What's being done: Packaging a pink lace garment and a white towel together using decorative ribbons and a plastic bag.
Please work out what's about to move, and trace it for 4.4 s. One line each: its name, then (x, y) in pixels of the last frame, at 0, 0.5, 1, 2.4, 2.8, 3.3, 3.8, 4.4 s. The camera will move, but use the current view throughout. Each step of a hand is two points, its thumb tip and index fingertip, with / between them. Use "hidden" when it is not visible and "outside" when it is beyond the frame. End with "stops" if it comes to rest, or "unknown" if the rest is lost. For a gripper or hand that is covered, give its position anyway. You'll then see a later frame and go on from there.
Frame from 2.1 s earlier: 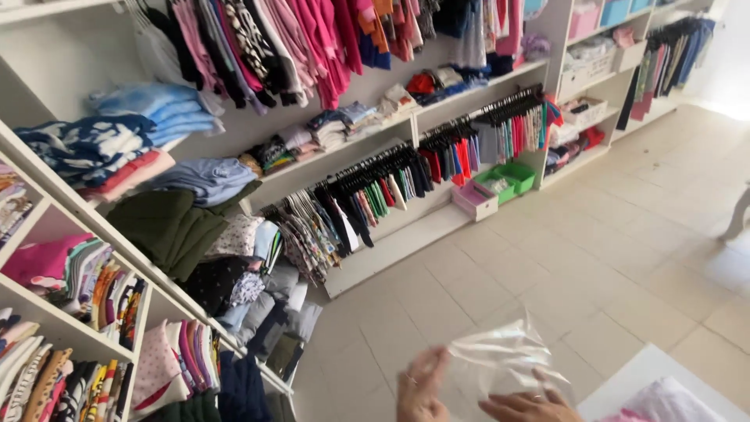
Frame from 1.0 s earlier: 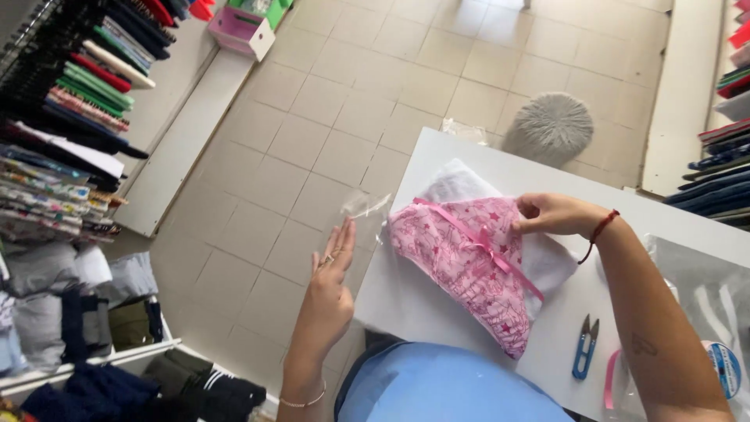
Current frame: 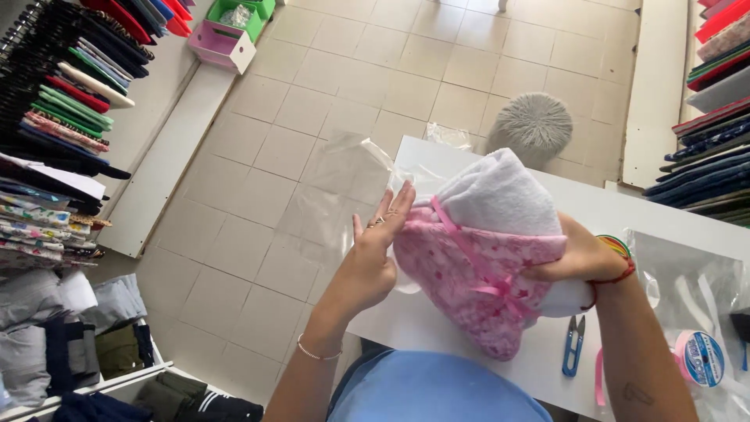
pink and white towel bundle tied with ribbon: (486, 256) (458, 268) (466, 252) (440, 278) (440, 278) (438, 280) (438, 279) (476, 273)
clear plastic bag: (346, 211) (366, 197) (413, 156) (440, 265) (438, 288) (439, 284) (449, 287) (477, 260)
left hand: (373, 268)/(415, 187) (421, 231)/(458, 163) (453, 232)/(477, 213) (368, 352)/(376, 322) (364, 381)/(369, 378) (387, 307)/(374, 285) (425, 335)/(412, 316) (381, 231)/(366, 208)
right hand: (526, 277)/(511, 218) (470, 290)/(456, 234) (484, 238)/(479, 228) (512, 387)/(519, 392) (523, 412)/outside (499, 323)/(494, 313) (517, 327)/(532, 338) (571, 284)/(549, 266)

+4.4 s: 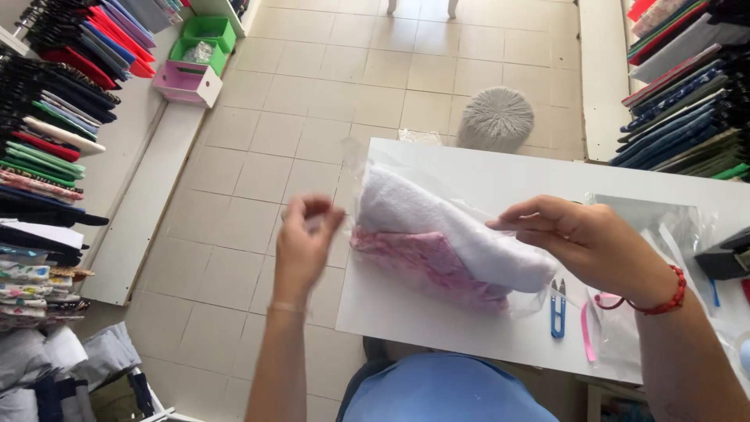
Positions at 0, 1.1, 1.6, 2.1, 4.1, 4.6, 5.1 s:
pink and white towel bundle tied with ribbon: (443, 244) (458, 201) stops
clear plastic bag: (443, 232) (445, 202) (446, 199) (449, 201) hidden hidden (448, 207)
left hand: (349, 218)/(336, 202) (365, 205)/(342, 194) (361, 241)/(354, 231) (365, 242)/(358, 232) unknown
right hand: (523, 234)/(502, 223) (544, 194)/(552, 178) (553, 218)/(538, 214) (550, 224)/(537, 220) unknown

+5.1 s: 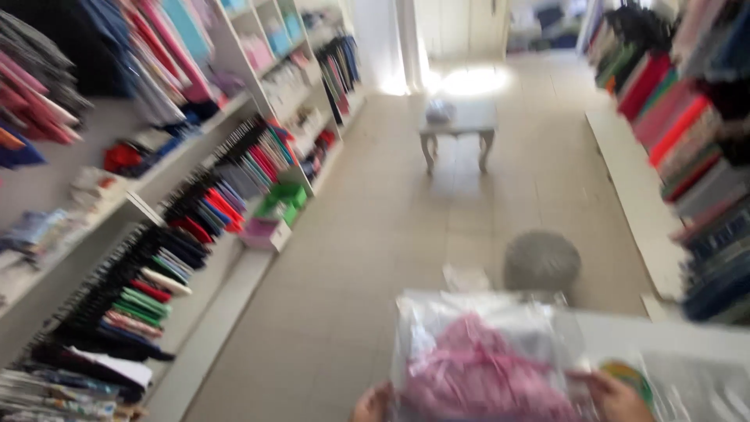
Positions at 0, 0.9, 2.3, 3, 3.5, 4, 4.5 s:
pink and white towel bundle tied with ribbon: (483, 370) (483, 370) (458, 388) stops
clear plastic bag: (486, 358) (478, 361) (465, 380) (462, 378) (471, 381) stops
left hand: (377, 386)/(391, 386) (388, 385)/(390, 386) (391, 370)/(379, 361) (400, 361)/(369, 345) (400, 361)/(375, 347) stops
right hand: (587, 369)/(568, 367) (571, 387)/(564, 381) (528, 398)/(512, 383) (507, 389)/(500, 353) (507, 382)/(508, 380) stops

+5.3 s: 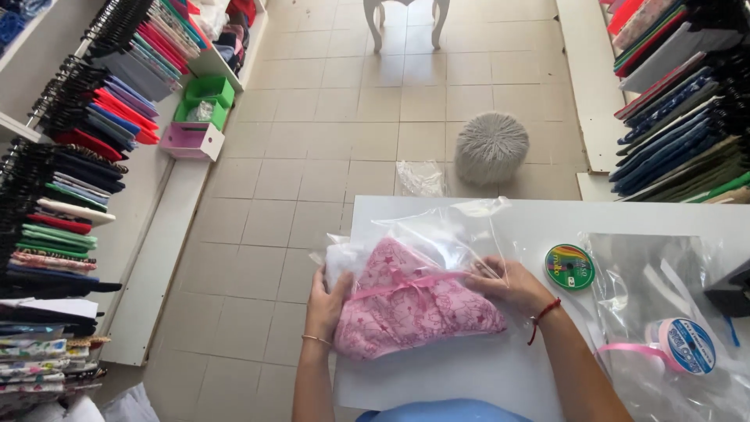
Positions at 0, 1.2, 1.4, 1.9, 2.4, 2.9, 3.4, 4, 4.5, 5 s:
pink and white towel bundle tied with ribbon: (411, 293) (403, 292) (402, 291) (398, 295) (397, 319) (400, 327) (387, 313) (401, 296) (407, 315) (409, 316)
clear plastic bag: (425, 284) (429, 284) (424, 284) (416, 287) (417, 302) (419, 311) (402, 299) (416, 306) (429, 319) (431, 317)
left hand: (354, 269)/(330, 262) (314, 330)/(322, 331) (316, 346)/(322, 340) (306, 339)/(305, 337) (328, 270)/(313, 262) (285, 270)/(299, 276) (275, 271)/(298, 272) (328, 396)/(344, 398) (374, 371)/(361, 342) (361, 354)/(316, 319)
right hand: (464, 280)/(469, 272) (491, 301)/(481, 294) (475, 297)/(469, 274) (463, 306)/(453, 268) (534, 213)/(486, 220) (443, 208)/(448, 184) (431, 206)/(433, 204) (513, 339)/(497, 343) (539, 309)/(561, 282) (516, 309)/(498, 299)

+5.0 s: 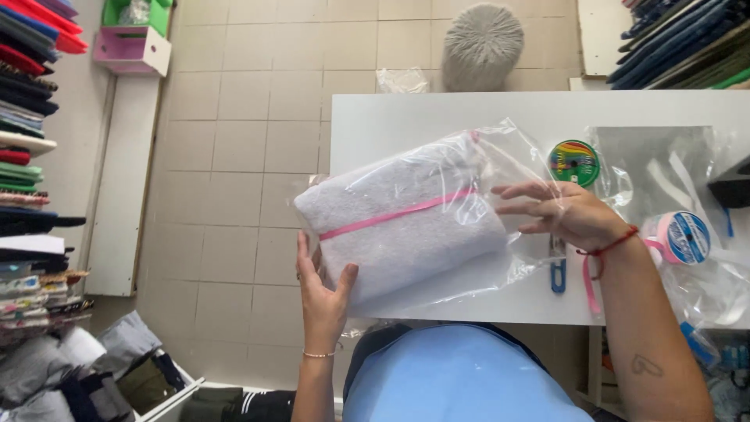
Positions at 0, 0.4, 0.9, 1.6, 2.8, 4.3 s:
pink and white towel bundle tied with ribbon: (404, 223) (393, 225) stops
clear plastic bag: (428, 223) (414, 224) (409, 225) (420, 226) (427, 227) (416, 231)
left hand: (354, 265)/(301, 232) (354, 266)/(282, 230) (376, 286)/(338, 247) (378, 324)/(392, 305) (435, 264)/(438, 245) (376, 320)/(385, 311)
right hand: (522, 209)/(502, 200) (467, 206)/(465, 189) (447, 213)/(444, 186) (467, 308)/(458, 284) (544, 232)/(579, 195) (444, 327)/(436, 299)

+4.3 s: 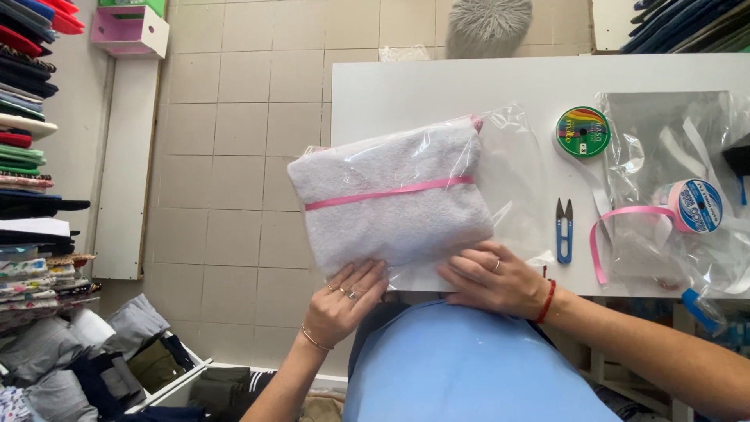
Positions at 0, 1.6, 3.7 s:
pink and white towel bundle tied with ribbon: (391, 197) (389, 179) hidden
clear plastic bag: (420, 199) (416, 175) hidden
left hand: (378, 288)/(387, 280) (314, 245)/(312, 248) unknown
right hand: (447, 296)/(439, 268) (475, 189)/(474, 194) outside

